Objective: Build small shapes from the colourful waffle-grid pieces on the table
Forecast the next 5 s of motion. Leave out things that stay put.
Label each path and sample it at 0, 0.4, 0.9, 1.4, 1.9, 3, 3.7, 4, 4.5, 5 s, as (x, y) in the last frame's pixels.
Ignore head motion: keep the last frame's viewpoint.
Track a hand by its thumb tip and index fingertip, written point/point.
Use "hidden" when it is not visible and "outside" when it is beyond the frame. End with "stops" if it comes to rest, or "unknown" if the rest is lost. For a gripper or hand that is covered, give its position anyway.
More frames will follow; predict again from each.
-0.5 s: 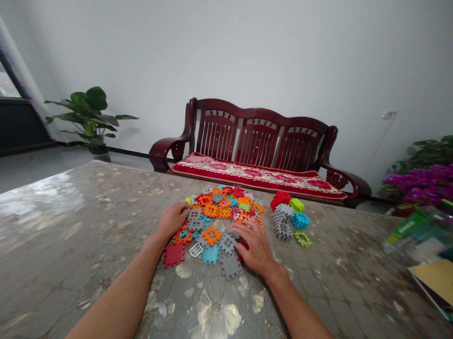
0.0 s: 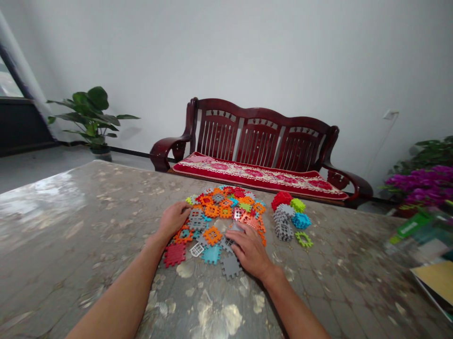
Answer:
grey waffle-grid piece: (197, 218) (197, 218) (197, 218) (224, 222) (241, 230) (239, 229) (286, 228) stops
left hand: (189, 209)/(192, 210) (189, 209)/(192, 210) (191, 211)/(193, 211) (192, 210)/(193, 212) (191, 210)/(193, 211) (192, 210)/(193, 211) (192, 210)/(193, 211) (192, 209)/(193, 211) (197, 215)/(193, 211) (196, 214)/(193, 210)
right hand: (236, 247)/(225, 235) (222, 243)/(218, 228) (200, 229)/(197, 227) (234, 220)/(229, 218) (253, 236)/(245, 222) (246, 238)/(240, 218) (287, 236)/(289, 221) (289, 235)/(292, 223) (269, 230)/(265, 227) (254, 234)/(248, 235)

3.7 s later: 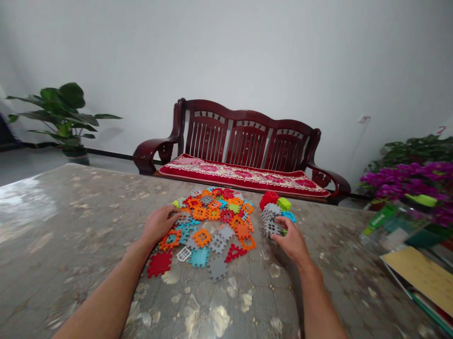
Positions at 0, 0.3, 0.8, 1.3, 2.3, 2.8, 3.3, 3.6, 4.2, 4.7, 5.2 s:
grey waffle-grid piece: hidden hidden hidden hidden hidden (224, 231) (217, 237) (219, 241) (257, 218) (276, 224) (272, 226)
left hand: (179, 214)/(180, 215) (179, 213)/(180, 215) (184, 219)/(180, 215) (184, 218)/(180, 214) (213, 243)/(223, 214) (218, 236)/(221, 211) (215, 233)/(218, 212) (217, 236)/(220, 216) (188, 203)/(186, 197) (168, 206)/(168, 201) (164, 207)/(165, 202)
right hand: (274, 234)/(275, 220) (276, 234)/(279, 222) (256, 230)/(252, 227) (242, 234)/(236, 236) (217, 255)/(206, 230) (224, 240)/(222, 220) (223, 245)/(218, 222) (225, 248)/(219, 228) (255, 226)/(261, 213) (277, 230)/(281, 220) (295, 234)/(294, 225)

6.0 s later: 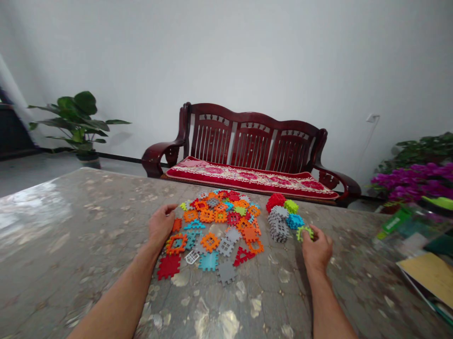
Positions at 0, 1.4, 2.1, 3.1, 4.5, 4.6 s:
lime green frame piece: (305, 234) (216, 228) stops
orange waffle-grid piece: (243, 224) (243, 224) (242, 226) (297, 240) (296, 235) (294, 236)
left hand: (172, 213)/(176, 207) (183, 216)/(188, 213) (189, 216)/(192, 209) (188, 213)/(186, 207) (184, 218)/(187, 214) (184, 218)/(188, 213)
right hand: (305, 230)/(308, 225) (247, 230)/(249, 218) (247, 228)/(243, 227) (307, 248)/(301, 238) (306, 237)/(303, 231) (300, 238)/(294, 233)

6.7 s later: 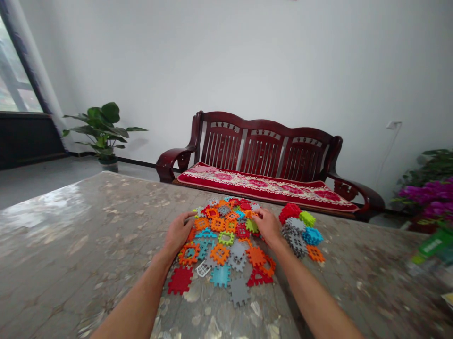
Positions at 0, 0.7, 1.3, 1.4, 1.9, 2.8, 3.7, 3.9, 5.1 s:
orange waffle-grid piece: hidden (251, 226) (248, 225) (249, 226) (249, 225) (326, 250) (318, 252) stops
right hand: (255, 216)/(252, 214) (267, 222)/(265, 218) (254, 228)/(249, 223) (255, 228)/(253, 220) (248, 231)/(251, 217) (327, 258)/(330, 237) (316, 255)/(327, 242) (316, 252)/(327, 241) (314, 254)/(319, 246)

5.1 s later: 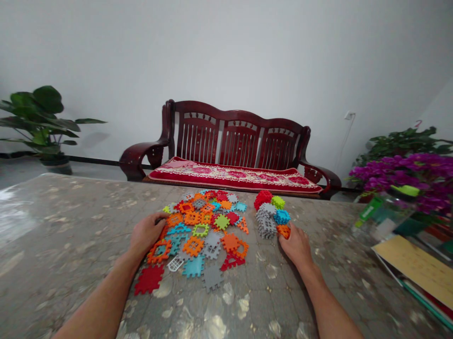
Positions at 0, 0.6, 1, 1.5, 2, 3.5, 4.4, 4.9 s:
orange waffle-grid piece: hidden (206, 217) (206, 217) (206, 217) (205, 218) (269, 218) (285, 230) (284, 230)
right hand: (283, 233)/(287, 225) (284, 231)/(289, 224) (278, 231)/(276, 223) (235, 235)/(229, 231) (210, 223)/(208, 218) (271, 226)/(278, 209) (289, 236)/(295, 220) (290, 236)/(293, 220)

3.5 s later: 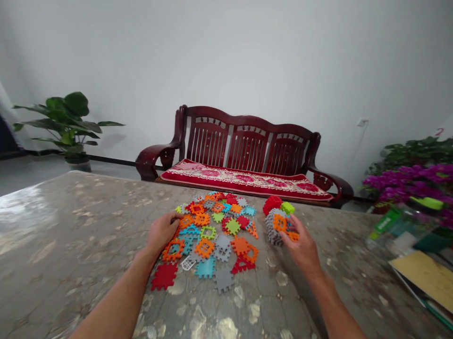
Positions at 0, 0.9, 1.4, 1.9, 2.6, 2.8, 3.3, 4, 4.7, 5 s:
orange waffle-grid piece: (280, 223) (296, 237) (296, 237) (296, 236) (299, 236) (299, 236) (299, 236) (299, 236) (297, 234) (295, 235)
right hand: (282, 232)/(289, 215) (299, 243)/(306, 227) (300, 244)/(304, 227) (290, 241)/(303, 227) (288, 237)/(291, 224) (285, 236)/(286, 225) (281, 234)/(282, 223) (279, 236)/(277, 229) (290, 236)/(299, 230) (290, 239)/(295, 232)

